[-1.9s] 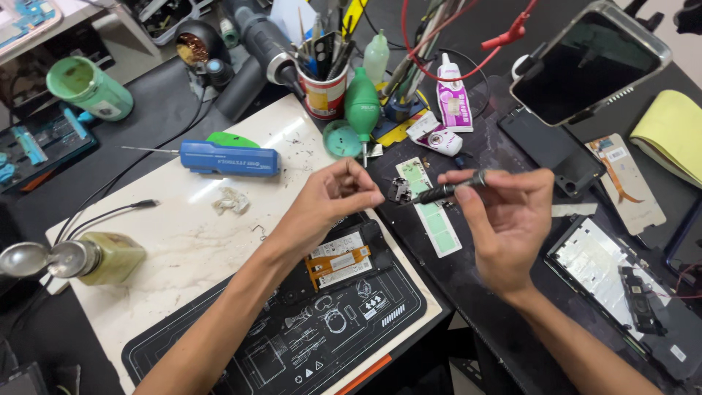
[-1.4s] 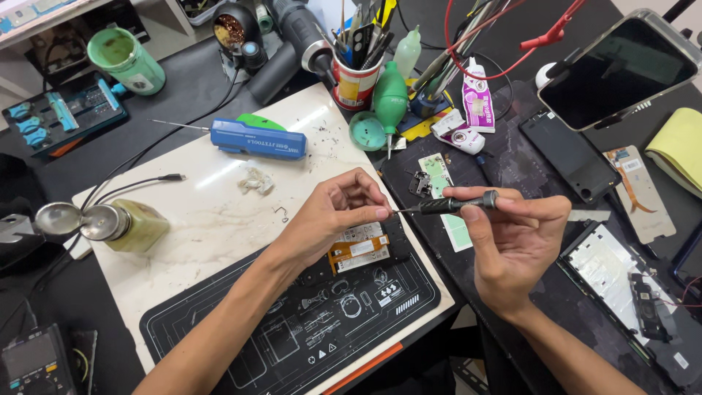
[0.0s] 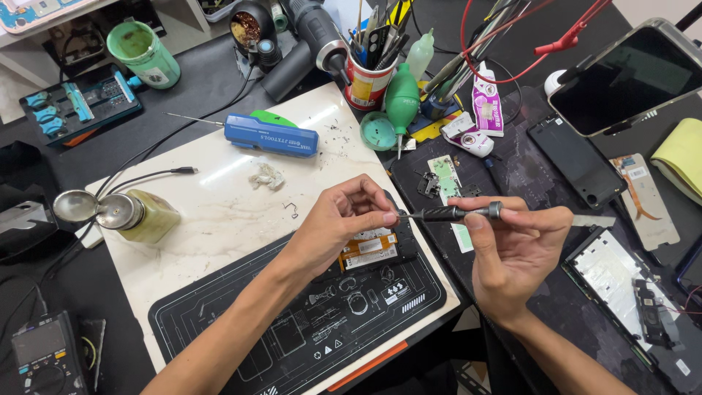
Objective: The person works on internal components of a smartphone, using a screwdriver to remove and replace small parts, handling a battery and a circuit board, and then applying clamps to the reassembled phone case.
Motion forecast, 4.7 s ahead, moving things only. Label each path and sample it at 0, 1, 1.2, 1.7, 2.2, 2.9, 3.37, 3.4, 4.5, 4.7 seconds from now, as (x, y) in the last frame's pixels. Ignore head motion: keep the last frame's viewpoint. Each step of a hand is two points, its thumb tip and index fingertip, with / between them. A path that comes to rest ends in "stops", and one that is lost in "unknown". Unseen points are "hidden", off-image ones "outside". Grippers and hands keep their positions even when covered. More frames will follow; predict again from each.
black and silver precision screwdriver: (452, 214) (410, 200) (407, 202) (412, 203) (413, 205) (406, 203) (411, 203) (409, 202) (504, 147) (505, 147)
left hand: (392, 219)/(384, 209) (368, 201)/(372, 181) (367, 199)/(372, 181) (368, 201)/(373, 184) (370, 200)/(375, 186) (368, 200)/(375, 186) (368, 201)/(375, 188) (368, 202)/(375, 188) (425, 163)/(432, 162) (428, 161)/(430, 161)
right hand: (474, 218)/(512, 216) (422, 205)/(426, 194) (422, 206)/(423, 197) (406, 209)/(433, 193) (408, 210)/(435, 194) (415, 207)/(420, 195) (412, 210)/(423, 197) (412, 212)/(422, 198) (507, 144)/(527, 132) (507, 146)/(526, 133)

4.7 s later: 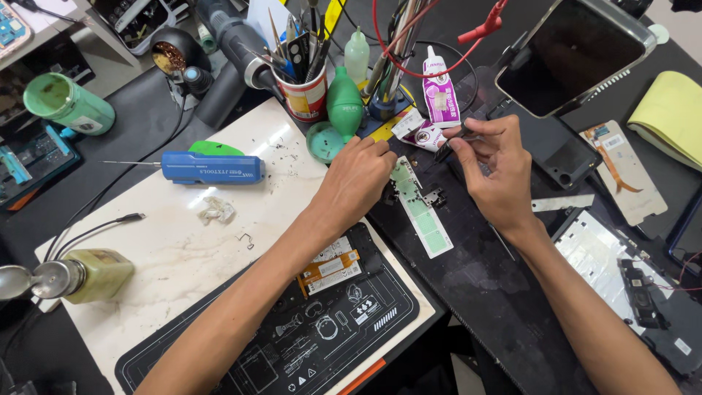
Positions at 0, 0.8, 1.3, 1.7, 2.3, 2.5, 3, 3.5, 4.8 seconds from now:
black and silver precision screwdriver: (454, 144) (448, 147) (415, 183) (412, 193) (417, 219) (415, 228) (399, 241) (393, 239) (387, 237)
left hand: (383, 168)/(385, 168) (384, 171)/(380, 163) (379, 197)/(377, 200) (371, 214)/(378, 202) (369, 234)/(371, 230) (365, 246)/(368, 243) (367, 274)/(362, 229) (371, 288)/(369, 262) (367, 294)/(381, 258)
right hand: (457, 143)/(473, 126) (452, 146)/(469, 130) (430, 184)/(454, 169) (431, 191)/(454, 178) (429, 218)/(470, 206) (429, 228)/(465, 215) (419, 238)/(444, 221) (407, 242)/(412, 228) (399, 243)/(407, 229)

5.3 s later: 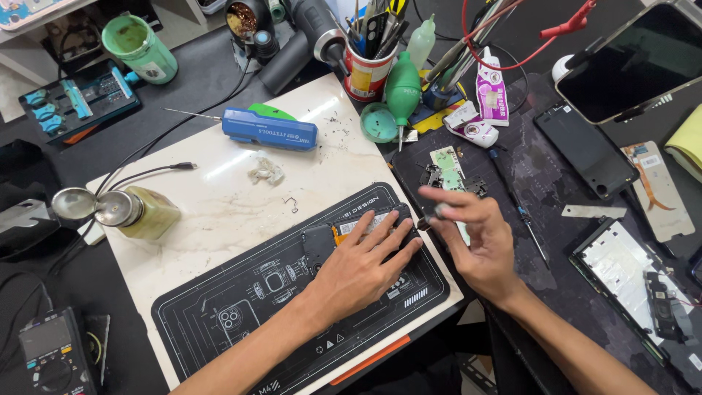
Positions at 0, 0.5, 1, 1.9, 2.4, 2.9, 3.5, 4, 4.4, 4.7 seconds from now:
black and silver precision screwdriver: (430, 218) (433, 220) (431, 223) (513, 150) (518, 145) (521, 170) (509, 183) (481, 200) (401, 225) (360, 249)
left hand: (396, 269)/(418, 237) (397, 271)/(418, 237) (397, 268)/(420, 237) (428, 171)/(437, 164) (428, 153)/(442, 144) (447, 177)/(438, 171) (435, 196)/(426, 187) (407, 212)/(398, 206) (343, 236)/(335, 233) (322, 275)/(310, 236)
right hand: (439, 228)/(450, 215) (437, 226)/(455, 213) (439, 227)/(444, 220) (523, 148)/(543, 136) (523, 146)/(546, 133) (539, 167)/(581, 173) (530, 180)/(572, 185) (496, 196)/(547, 202) (414, 222)/(456, 213) (374, 253)/(384, 238)

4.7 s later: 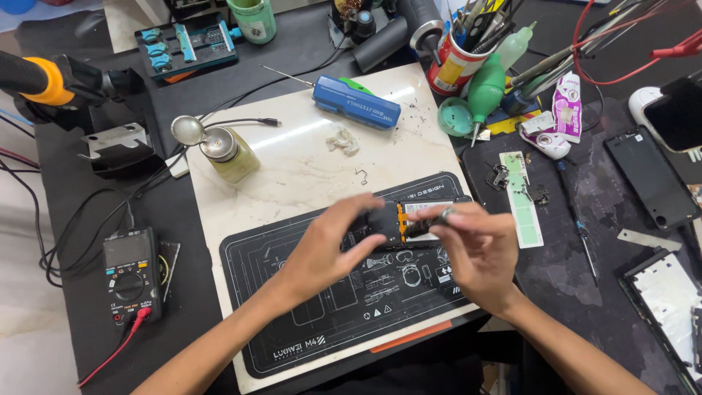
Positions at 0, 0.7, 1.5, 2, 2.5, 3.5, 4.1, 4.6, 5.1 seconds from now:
black and silver precision screwdriver: (428, 224) (415, 236) (412, 242) (414, 238) (413, 242) (412, 234) (410, 235) (423, 239) (412, 244)
left hand: (380, 244)/(374, 206) (365, 272)/(383, 244) (363, 277)/(383, 245) (365, 281)/(386, 246) (370, 280)/(386, 248) (367, 273)/(389, 244) (365, 270)/(388, 243) (365, 270)/(389, 241) (355, 258)/(372, 230)
right hand: (438, 231)/(457, 216) (424, 246)/(430, 230) (410, 255)/(426, 239) (420, 248)/(431, 236) (417, 254)/(426, 237) (427, 243)/(431, 231) (422, 248)/(427, 234) (413, 251)/(435, 234) (417, 249)/(418, 239)

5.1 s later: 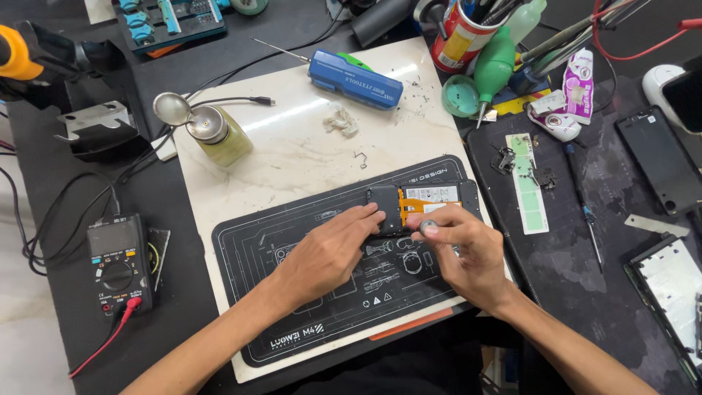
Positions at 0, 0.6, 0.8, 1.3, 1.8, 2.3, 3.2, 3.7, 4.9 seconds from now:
black and silver precision screwdriver: (420, 232) (421, 231) (422, 233) (454, 204) (622, 163) (619, 160) (627, 169) (655, 174) (661, 193)
left hand: (358, 245)/(377, 217) (352, 243)/(367, 234) (351, 246)/(371, 234) (358, 245)/(376, 228) (478, 189)/(487, 175) (525, 148)/(525, 139) (552, 165)/(565, 144) (578, 173)/(581, 160) (573, 184)/(583, 172)
right hand: (425, 237)/(427, 227) (427, 235)/(432, 224) (423, 238)/(433, 227) (468, 205)/(488, 192) (637, 162)/(665, 166) (631, 164)/(661, 161) (638, 176)/(684, 178) (675, 179)/outside (691, 196)/outside

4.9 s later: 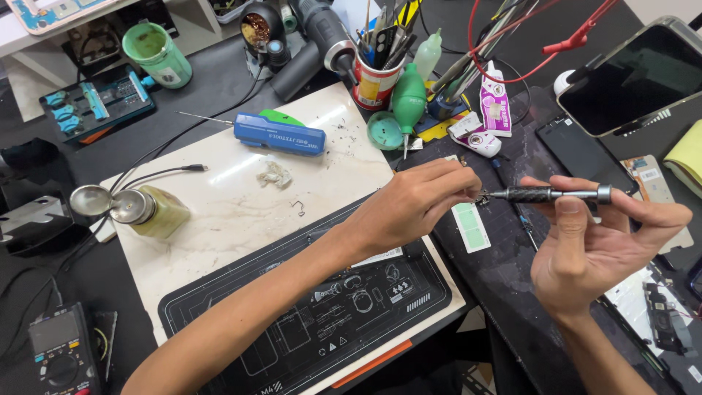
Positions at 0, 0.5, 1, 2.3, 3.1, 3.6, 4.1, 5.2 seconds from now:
black and silver precision screwdriver: (546, 194) (541, 195) (459, 220) (325, 275) (331, 278) (326, 280) (340, 281) (330, 282)
left hand: (468, 201)/(471, 190) (462, 209)/(469, 200) (341, 215)/(346, 191) (289, 276)/(307, 259) stops
right hand: (570, 194)/(614, 207) (560, 195)/(609, 199) (471, 220)/(518, 213) (323, 294)/(333, 270) (329, 284)/(338, 270) (333, 296)/(325, 276) (339, 298)/(347, 281) (322, 298)/(319, 283)

